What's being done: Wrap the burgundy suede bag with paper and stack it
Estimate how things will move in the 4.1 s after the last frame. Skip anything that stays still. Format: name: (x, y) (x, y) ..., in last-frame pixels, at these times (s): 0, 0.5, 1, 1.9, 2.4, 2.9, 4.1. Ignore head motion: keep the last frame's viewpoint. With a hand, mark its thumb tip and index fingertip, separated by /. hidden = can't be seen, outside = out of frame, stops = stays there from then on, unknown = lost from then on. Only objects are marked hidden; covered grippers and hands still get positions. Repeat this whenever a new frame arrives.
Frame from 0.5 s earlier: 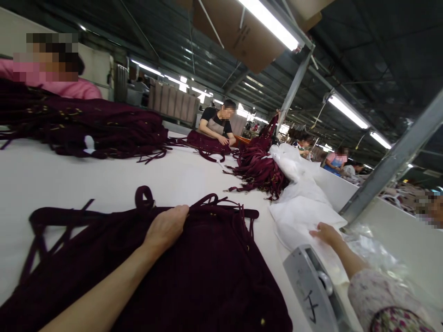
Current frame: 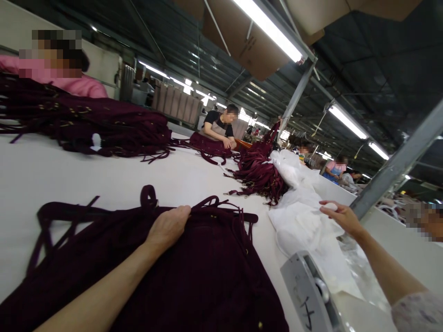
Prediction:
burgundy suede handbag: (166, 277) (152, 304) (147, 306) (149, 303) (149, 305) (147, 305) (160, 298)
white plastic tie strip: (330, 206) (215, 262) (207, 231) (206, 207) (208, 208) (206, 208) (210, 209)
left hand: (188, 215)/(187, 218) (191, 215)/(192, 212) (184, 205)/(182, 196) (189, 202)/(188, 204) (188, 206)/(189, 206) (188, 205)/(190, 202) (187, 209)/(193, 205)
right hand: (321, 209)/(319, 205) (186, 251)/(189, 244) (181, 211)/(182, 214) (192, 210)/(194, 213) (194, 211)/(198, 215) (190, 210)/(195, 211) (189, 202)/(191, 204)

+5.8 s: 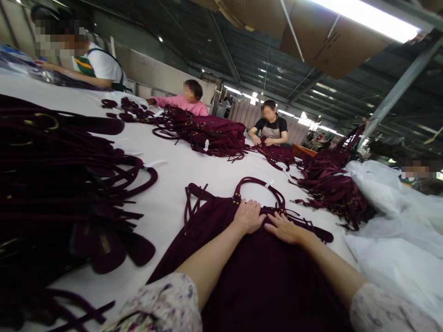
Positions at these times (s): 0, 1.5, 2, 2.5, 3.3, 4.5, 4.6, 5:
burgundy suede handbag: (256, 267) (280, 317) (277, 321) (277, 285) (271, 257) (268, 264) (267, 259) (261, 253)
left hand: (267, 214)/(261, 207) outside outside (266, 314)/(264, 316) (269, 259)/(268, 255) outside/(270, 315) outside/(263, 314) (280, 323)/(265, 302)
right hand: (264, 225)/(268, 214) outside outside (275, 322)/(278, 310) (264, 254)/(268, 253) (263, 266)/(269, 270) (264, 275)/(268, 269) (334, 331)/(320, 260)

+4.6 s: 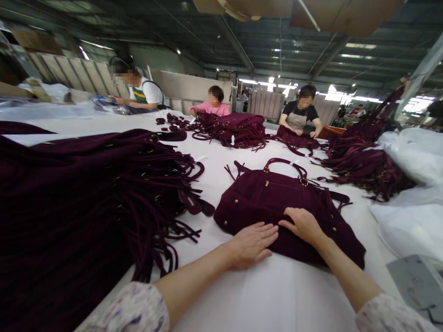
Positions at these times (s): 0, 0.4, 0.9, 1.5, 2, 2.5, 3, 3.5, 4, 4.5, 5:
left hand: (274, 259)/(283, 239) (295, 245)/(285, 235) (295, 245)/(291, 234) (279, 239)/(278, 240) (277, 237)/(274, 240) (279, 240)/(275, 243) (279, 242)/(274, 245) (276, 243)/(272, 245) (273, 254)/(269, 255) (296, 228)/(296, 234) (295, 234)/(300, 235)
right hand: (284, 222)/(288, 220) (337, 254)/(329, 213) (320, 234)/(313, 214) (295, 242)/(288, 238) (301, 248)/(296, 229) (314, 267)/(309, 256) (297, 263)/(294, 259) (297, 263)/(292, 239) (289, 262)/(288, 255) (288, 257)/(289, 257) (354, 262)/(342, 252)

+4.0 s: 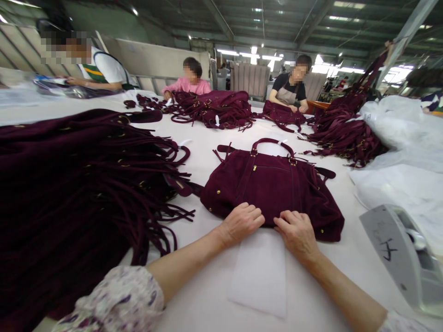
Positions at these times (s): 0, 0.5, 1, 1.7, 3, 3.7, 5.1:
burgundy suede handbag: (271, 191) (267, 186) (263, 186) (267, 188) (268, 188) (268, 189) (278, 203)
left hand: (261, 222)/(258, 224) (281, 198)/(281, 203) (280, 203)/(284, 204) (290, 220)/(301, 207) (292, 228)/(306, 217) (292, 226)/(306, 216) (289, 241)/(304, 237)
right hand: (276, 227)/(274, 221) (274, 223)/(276, 223) (328, 217)/(319, 212) (348, 254)/(324, 236) (330, 212)/(343, 221) (336, 237)/(350, 246) (281, 194)/(275, 188)

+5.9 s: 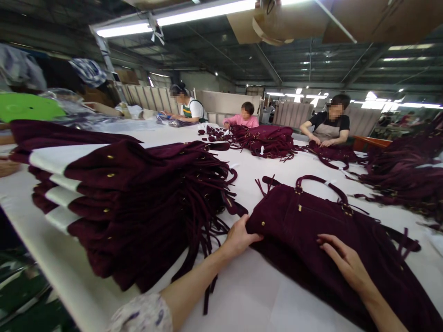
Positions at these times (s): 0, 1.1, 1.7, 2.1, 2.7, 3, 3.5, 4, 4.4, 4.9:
burgundy suede handbag: (329, 249) (337, 256) (336, 255) (336, 257) (334, 255) (331, 253) (329, 253) (329, 253) (329, 255) (331, 258)
left hand: (263, 237)/(254, 226) (254, 228)/(257, 209) (269, 243)/(264, 247) (256, 237)/(258, 240) (310, 249)/(315, 233) (292, 247)/(297, 237) (259, 227)/(255, 221) (255, 232)/(245, 228) (257, 220)/(252, 224) (247, 227)/(252, 217)
right hand: (326, 248)/(320, 240) (324, 248)/(319, 242) (325, 250)/(320, 242) (312, 279)/(288, 264) (305, 289)/(281, 278) (300, 282)/(288, 256) (297, 288)/(284, 260) stops

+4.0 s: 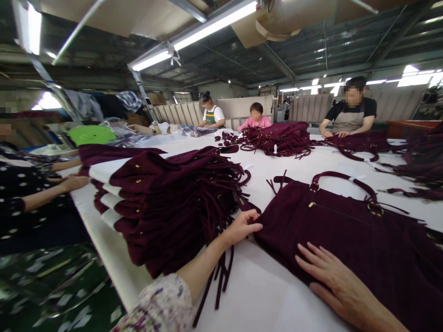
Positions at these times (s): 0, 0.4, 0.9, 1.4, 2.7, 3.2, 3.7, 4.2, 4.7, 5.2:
burgundy suede handbag: (346, 251) (346, 253) (349, 256) (353, 253) (323, 219) (315, 224) (313, 220) (311, 217) stops
left hand: (264, 228)/(255, 225) (266, 217)/(261, 220) (258, 223)/(263, 214) (306, 221)/(311, 205) (418, 266)/outside (437, 285)/outside (429, 263)/outside outside (441, 267)/outside outside

